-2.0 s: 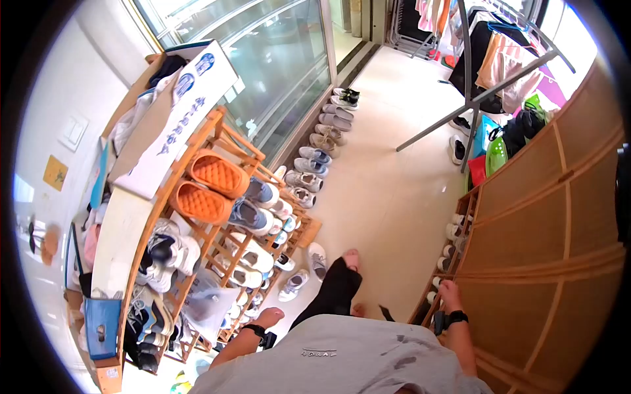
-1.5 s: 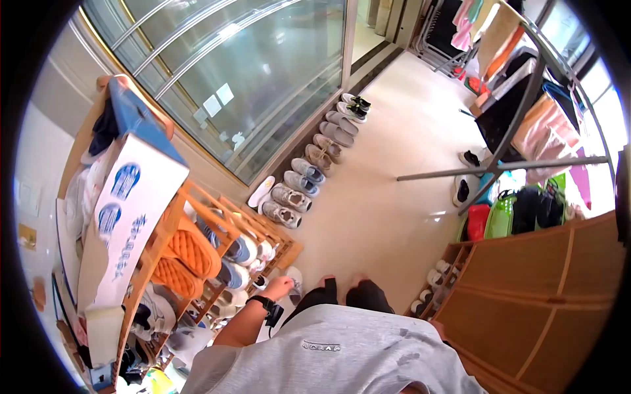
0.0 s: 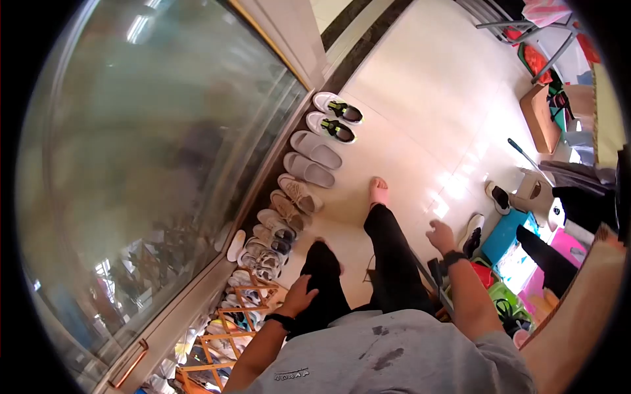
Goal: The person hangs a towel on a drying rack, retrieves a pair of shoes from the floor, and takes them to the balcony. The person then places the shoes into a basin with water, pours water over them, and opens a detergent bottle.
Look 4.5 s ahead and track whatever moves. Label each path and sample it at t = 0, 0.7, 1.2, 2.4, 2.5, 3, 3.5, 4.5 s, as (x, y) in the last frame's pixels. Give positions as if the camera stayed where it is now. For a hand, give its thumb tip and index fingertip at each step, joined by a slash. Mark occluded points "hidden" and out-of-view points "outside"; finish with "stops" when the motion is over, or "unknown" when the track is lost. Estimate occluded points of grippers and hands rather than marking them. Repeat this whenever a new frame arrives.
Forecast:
pair of white, black and green sneakers: (334, 117) (333, 117) (353, 117) (339, 110) stops
left hand: (316, 289)/(309, 274) (346, 247)/(343, 238) (346, 245)/(344, 239) (348, 243)/(346, 238) (348, 241)/(345, 235) (329, 266)/(322, 258) (366, 320)/(368, 320) (375, 357)/(378, 353)
right hand: (427, 230)/(430, 220) (347, 131)/(350, 114) (359, 123)/(358, 121) (351, 118)/(350, 114) (356, 130)/(354, 124) (440, 201)/(441, 199) (401, 161)/(398, 159) (284, 323)/(285, 316)

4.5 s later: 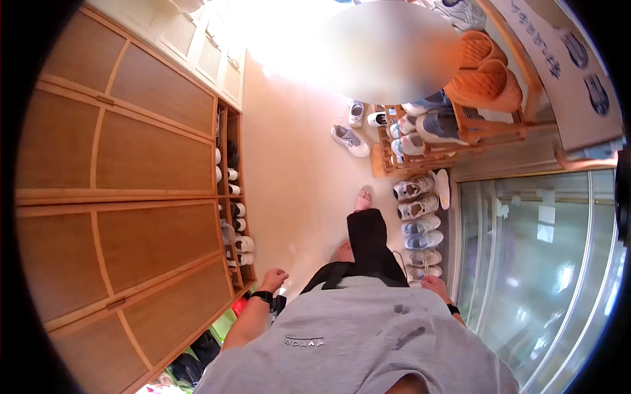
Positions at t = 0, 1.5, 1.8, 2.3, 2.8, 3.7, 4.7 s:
left hand: (286, 272)/(285, 271) (224, 110)/(225, 114) (220, 88)/(222, 91) (227, 63)/(228, 66) (229, 51)/(230, 55) (233, 48)/(233, 51) (234, 40)/(235, 44)
right hand: (422, 280)/(422, 279) (355, 122)/(355, 128) (337, 83)/(339, 90) (305, 106)/(305, 110) (279, 102)/(280, 107) (284, 95)/(288, 100) (309, 82)/(315, 88)

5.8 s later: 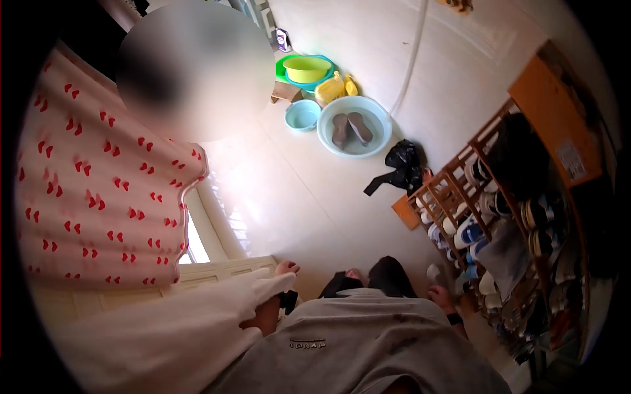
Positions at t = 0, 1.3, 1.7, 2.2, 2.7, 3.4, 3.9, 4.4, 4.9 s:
large lime-green basin: (307, 69) (307, 69) (307, 69) (307, 69) (306, 68) (317, 77) (282, 78) (249, 112) (255, 111)
large bright blue basin: (311, 85) (311, 85) (311, 85) (311, 85) (291, 80) (300, 89) (285, 101) (268, 114) (274, 110)
left hand: (298, 263)/(295, 263) (253, 176)/(255, 181) (234, 150)/(236, 154) (250, 119)/(249, 122) (244, 120)/(246, 121) (238, 120)/(240, 122) unknown
right hand: (429, 289)/(430, 286) (398, 169)/(396, 173) (341, 125)/(342, 127) (313, 94)/(315, 98) (303, 66)/(305, 74) (312, 84)/(314, 89) (284, 84)/(285, 84) (260, 109)/(262, 111) (305, 125)/(305, 132)

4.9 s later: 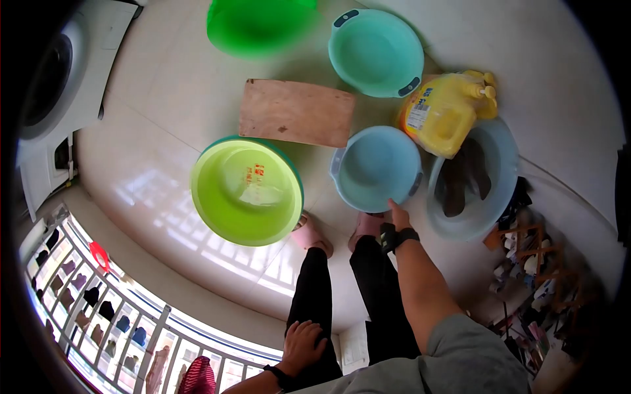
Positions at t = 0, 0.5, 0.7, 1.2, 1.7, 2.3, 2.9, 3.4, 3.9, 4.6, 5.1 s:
large lime-green basin: (246, 192) (246, 192) (246, 192) (246, 192) (246, 192) (246, 192) (246, 192) (252, 187) (225, 222) (334, 231) (308, 254)
large bright blue basin: (288, 162) (288, 162) (288, 162) (288, 162) (288, 162) (288, 162) (288, 162) (223, 135) (223, 165) (229, 248) (179, 309)
small pale blue basin with gray handles: (377, 169) (373, 205) (371, 116) (382, 54) (389, 41) (216, 232) (233, 262) (228, 258) stops
small mint-green basin with dark handles: (376, 53) (376, 53) (376, 53) (376, 53) (355, 50) hidden hidden hidden hidden (238, 232) (238, 232)
right hand: (390, 194)/(388, 199) (397, 238)/(394, 228) (401, 165)/(398, 158) (390, 78)/(388, 84) (395, 76)/(396, 76) (233, 218)/(246, 166) (235, 251)/(228, 236) (292, 189)/(303, 181) (288, 242)/(285, 236) (411, 277)/(405, 262) (404, 297)/(405, 289)

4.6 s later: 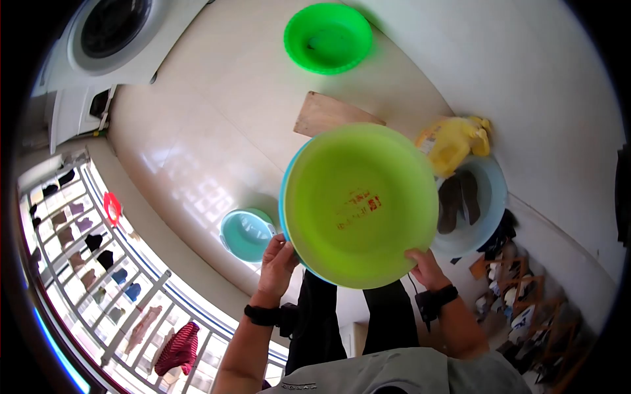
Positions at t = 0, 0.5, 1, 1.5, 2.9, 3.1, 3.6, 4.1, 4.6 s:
large lime-green basin: (361, 206) (340, 220) (381, 169) (399, 88) (366, 75) stops
large bright blue basin: (285, 202) (262, 219) (274, 209) (276, 212) (291, 144) (294, 154) stops
left hand: (287, 240)/(293, 234) (278, 266)/(277, 261) (225, 259)/(225, 255) (225, 260)/(226, 259) (269, 183)/(269, 182) (298, 201)/(301, 205) (322, 313)/(323, 302) (397, 286)/(395, 280) (411, 282)/(408, 276)
right hand: (409, 250)/(405, 240) (404, 258)/(404, 259) (434, 217)/(431, 211) (413, 112)/(414, 111) (407, 217)/(406, 215) (415, 240)/(414, 239) (444, 295)/(446, 292) (442, 225)/(457, 211) (446, 215)/(459, 202)

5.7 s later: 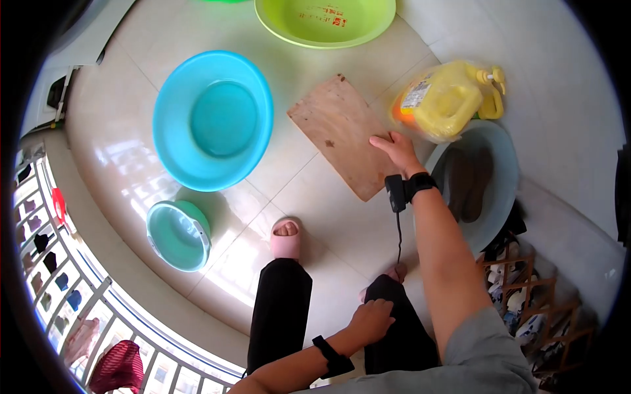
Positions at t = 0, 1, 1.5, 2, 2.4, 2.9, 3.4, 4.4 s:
large bright blue basin: (214, 120) (230, 125) (345, 175) stops
small wooden stool: (345, 136) (380, 63) stops
gray lace-up sneaker: (458, 182) (458, 182) (458, 182) (445, 186) (471, 212) (355, 181) (349, 188) (349, 188)
gray lace-up sneaker: (479, 181) (479, 181) (479, 181) (479, 181) (479, 181) (479, 181) (479, 181) (459, 217)
left hand: (391, 318)/(389, 306) (384, 323)/(387, 312) (396, 338)/(395, 327) (398, 320)/(395, 310) (402, 324)/(400, 312) stops
right hand: (373, 140)/(378, 136) (280, 146)/(284, 151) (436, 213)/(444, 207) (443, 200)/(448, 188) (470, 231)/(462, 213) (357, 190)/(351, 180) (475, 196)/(494, 185) (476, 240)/(463, 223)

